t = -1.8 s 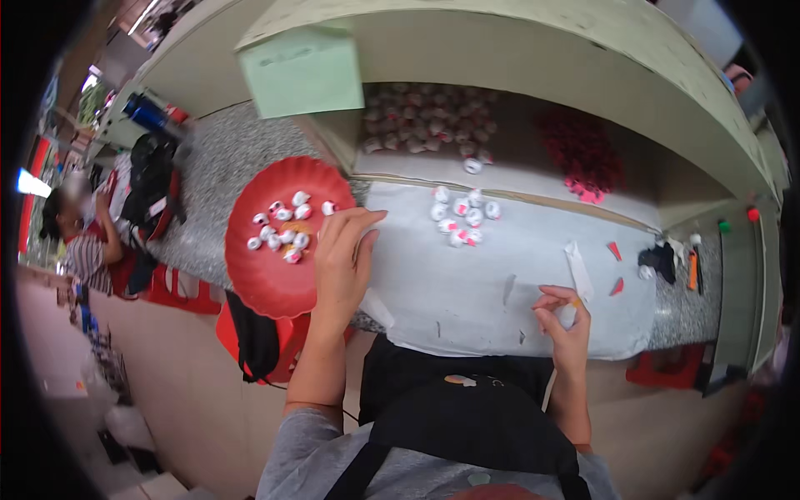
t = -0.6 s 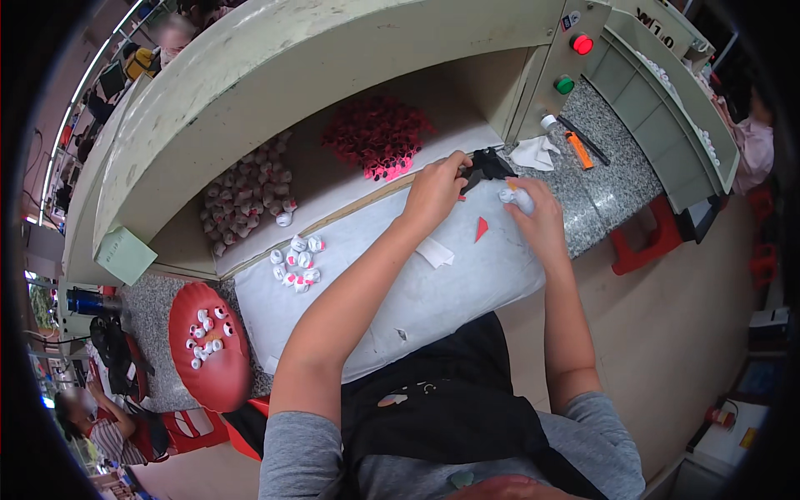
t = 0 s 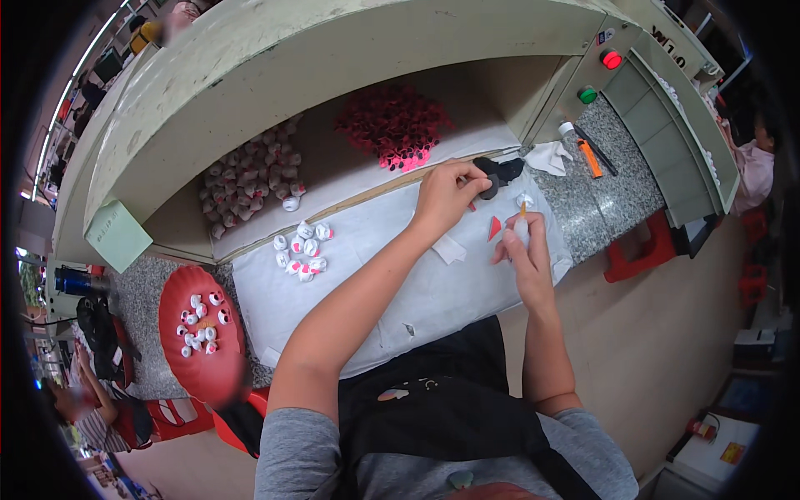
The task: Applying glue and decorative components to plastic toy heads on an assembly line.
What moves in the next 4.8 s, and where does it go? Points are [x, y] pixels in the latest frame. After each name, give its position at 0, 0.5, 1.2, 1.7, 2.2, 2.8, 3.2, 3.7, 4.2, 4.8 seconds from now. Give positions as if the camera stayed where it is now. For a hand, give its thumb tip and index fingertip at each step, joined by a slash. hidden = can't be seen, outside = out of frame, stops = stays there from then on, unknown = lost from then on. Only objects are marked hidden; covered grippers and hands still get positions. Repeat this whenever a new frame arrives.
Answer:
clear glue bottle with orange nozzle: [520, 232] [486, 258] [483, 268] [489, 271] [522, 284] [525, 280] [500, 278] [396, 302] [417, 280] [423, 299]
black cloth: [498, 172] [480, 196] [481, 204] [485, 199] [528, 135] [530, 169] stops
white plastic toy head: [525, 200] [525, 200] [525, 200] [525, 200] [525, 200] [481, 209] [444, 217] [328, 286] [329, 291] [336, 299]
left hand: [485, 191]/[480, 185] [470, 224]/[475, 217] [472, 223]/[476, 220] [481, 220]/[483, 220] [528, 158]/[527, 155] [526, 207]/[537, 195] [450, 231]/[455, 216] [346, 296]/[337, 272] [347, 303]/[330, 278] [340, 307]/[338, 288]
right hand: [509, 235]/[509, 224] [483, 250]/[484, 233] [484, 248]/[476, 236] [491, 233]/[477, 235] [532, 250]/[516, 259] [528, 262]/[524, 244] [504, 267]/[497, 241] [395, 305]/[384, 278] [408, 299]/[425, 262] [407, 317]/[438, 285]

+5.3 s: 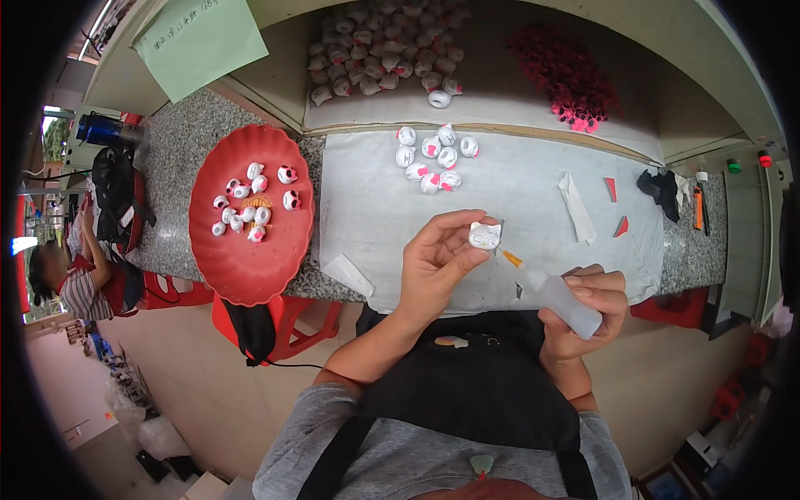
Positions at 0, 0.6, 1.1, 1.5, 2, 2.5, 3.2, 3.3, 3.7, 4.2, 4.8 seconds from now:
clear glue bottle with orange nozzle: [561, 300] [556, 303] [563, 304] [560, 302] [558, 299] [556, 301] [569, 292] [575, 285] [573, 100] [568, 154] [561, 259]
white plastic toy head: [485, 235] [487, 236] [490, 239] [495, 238] [494, 240] [493, 242] [487, 237] [482, 233] [433, 216] [441, 215] [490, 227]
tiny pink toy sunglasses: hidden hidden hidden hidden hidden hidden hidden hidden hidden [512, 159] [529, 241]
right hand: [526, 310]/[578, 295] [523, 319]/[570, 297] [532, 317]/[577, 298] [529, 311]/[573, 295] [527, 308]/[573, 293] [526, 306]/[571, 295] [547, 293]/[582, 281] [554, 288]/[588, 275] [559, 111]/[561, 93] [526, 159]/[533, 158] [527, 250]/[533, 232]

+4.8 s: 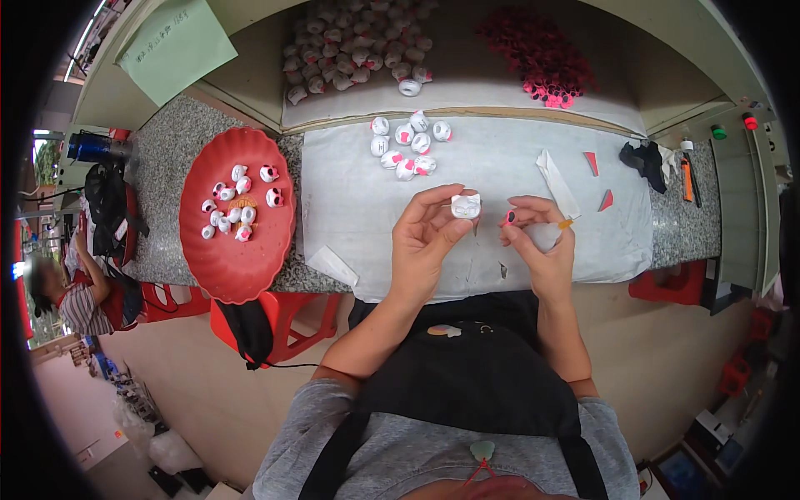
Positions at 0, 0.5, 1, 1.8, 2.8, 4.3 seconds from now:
clear glue bottle with orange nozzle: [544, 235] [555, 237] [544, 234] [537, 247] [567, 245] [541, 239]
white plastic toy head: [465, 205] [479, 214] [487, 219] [494, 239] [480, 215] [483, 214]
tiny pink toy sunglasses: [509, 219] [503, 240] [489, 231] [490, 248] [484, 224] [486, 223]
folded white tissue: [558, 182] [558, 182] [558, 182] [558, 182] [520, 218] [522, 179]
left hand: [468, 224]/[458, 187] [479, 231]/[475, 199] [484, 236]/[486, 205] [483, 253]/[492, 225] [475, 229]/[474, 203] [476, 228]/[477, 198]
right hand: [508, 228]/[512, 209] [511, 247]/[522, 237] [502, 235]/[512, 229] [493, 255]/[500, 229] [534, 228]/[538, 216] [507, 234]/[511, 199]

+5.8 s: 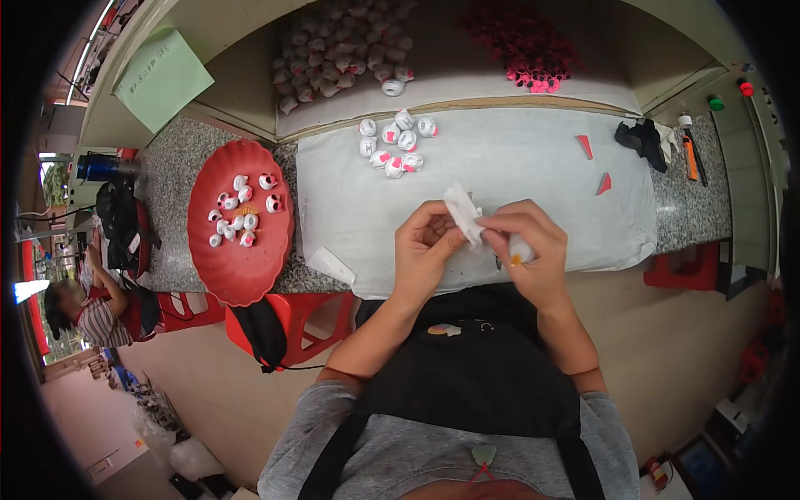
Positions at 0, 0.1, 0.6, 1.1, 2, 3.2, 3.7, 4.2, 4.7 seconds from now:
clear glue bottle with orange nozzle: [520, 250] [510, 254] [569, 228] [534, 250] [688, 223] [545, 181] [542, 200] [569, 229] [575, 201]
white plastic toy head: hidden hidden [479, 213] [492, 229] [675, 197] [500, 187] [496, 203] [509, 210] [501, 218]
tiny pink toy sunglasses: hidden hidden [483, 224] [491, 238] hidden [490, 188] [488, 209] [500, 214] [497, 217]
folded white tissue: [464, 214] [461, 212] [536, 174] [540, 170] [540, 170] [539, 170] [506, 220] [527, 227] [542, 183]
left hand: [468, 229]/[463, 206] [467, 228]/[462, 209] [478, 227]/[474, 199] [494, 242]/[493, 211] [480, 430]/outside [479, 198]/[485, 176] [482, 209]/[489, 191] [487, 213]/[502, 199] [489, 217]/[499, 197]
right hand: [496, 230]/[495, 218] [489, 232]/[488, 220] [540, 224]/[543, 186] [499, 247]/[503, 219] [659, 211]/[672, 181] [541, 183]/[543, 166] [501, 211]/[505, 200] [527, 228]/[530, 208] [545, 205]/[548, 185]

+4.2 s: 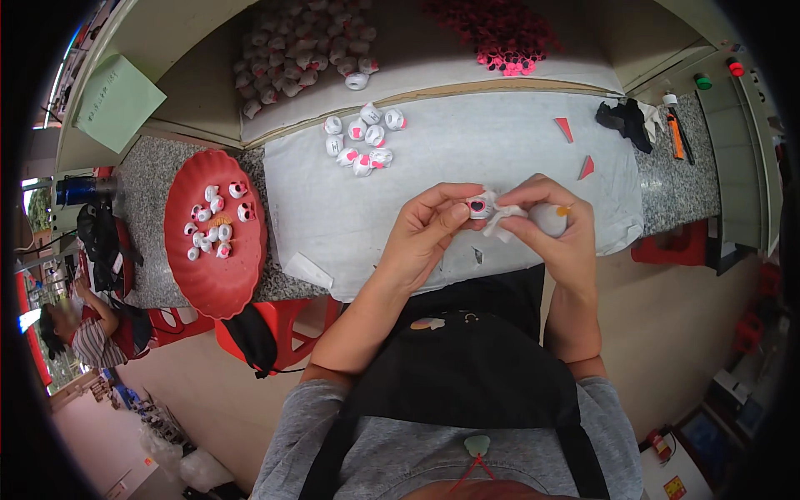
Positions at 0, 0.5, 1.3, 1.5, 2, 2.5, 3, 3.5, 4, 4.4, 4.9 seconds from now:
clear glue bottle with orange nozzle: [549, 219] [554, 188] [524, 237] [532, 237] [588, 217] [673, 170] [682, 166] [539, 216] [512, 269] [506, 278] [506, 281]
white plastic toy head: [481, 205] [474, 214] [482, 210] [489, 209] [567, 205] [630, 178] [661, 165] stops
folded white tissue: [502, 221] [518, 171] [511, 143] stops
white plastic toy head with pink bow: [395, 120] [395, 120] [395, 120] [395, 120] [395, 120] [396, 123] [401, 147] [420, 199] [415, 207] [421, 209] [423, 211]
left hand: [461, 206]/[477, 190] [463, 211]/[474, 188] [476, 227]/[477, 200] [488, 229]/[483, 192] [550, 217]/[577, 189] [403, 123]/[402, 100] [416, 164]/[414, 138] [427, 215]/[422, 175] [427, 226]/[414, 187] [431, 229]/[418, 189] [432, 230]/[422, 190]
right hand: [503, 220]/[505, 199] [523, 193]/[525, 172] [487, 223]/[493, 199] [499, 226]/[504, 201] [558, 216]/[568, 193] [660, 160]/[663, 160] [668, 155]/[672, 164] [540, 229]/[552, 195] [478, 291]/[536, 254] [468, 299]/[525, 268] [469, 299]/[525, 271]

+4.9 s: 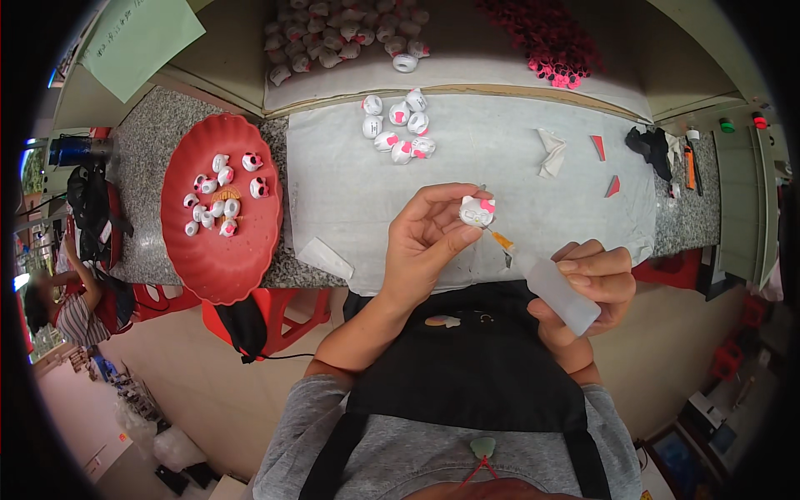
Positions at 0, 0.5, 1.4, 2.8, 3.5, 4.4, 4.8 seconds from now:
clear glue bottle with orange nozzle: [558, 291] [562, 290] [560, 285] [546, 64] [569, 207] [550, 232] [543, 233]
white plastic toy head with pink bow: [476, 211] [484, 213] [484, 213] [391, 182] [491, 207] [497, 211] [502, 227]
tiny pink toy sunglasses: hidden hidden hidden [514, 77] [514, 200] [494, 222] [496, 237]
left hand: [477, 231]/[469, 188] [483, 233]/[478, 190] [484, 236]/[481, 192] [402, 201]/[387, 163] [488, 229]/[484, 184] [490, 232]/[492, 196] [489, 239]/[498, 210]
right hand: [519, 306]/[576, 284] [523, 301]/[580, 284] [522, 301]/[577, 278] [523, 79]/[525, 70] [530, 204]/[536, 196] [510, 228]/[523, 215] [497, 243]/[505, 210]

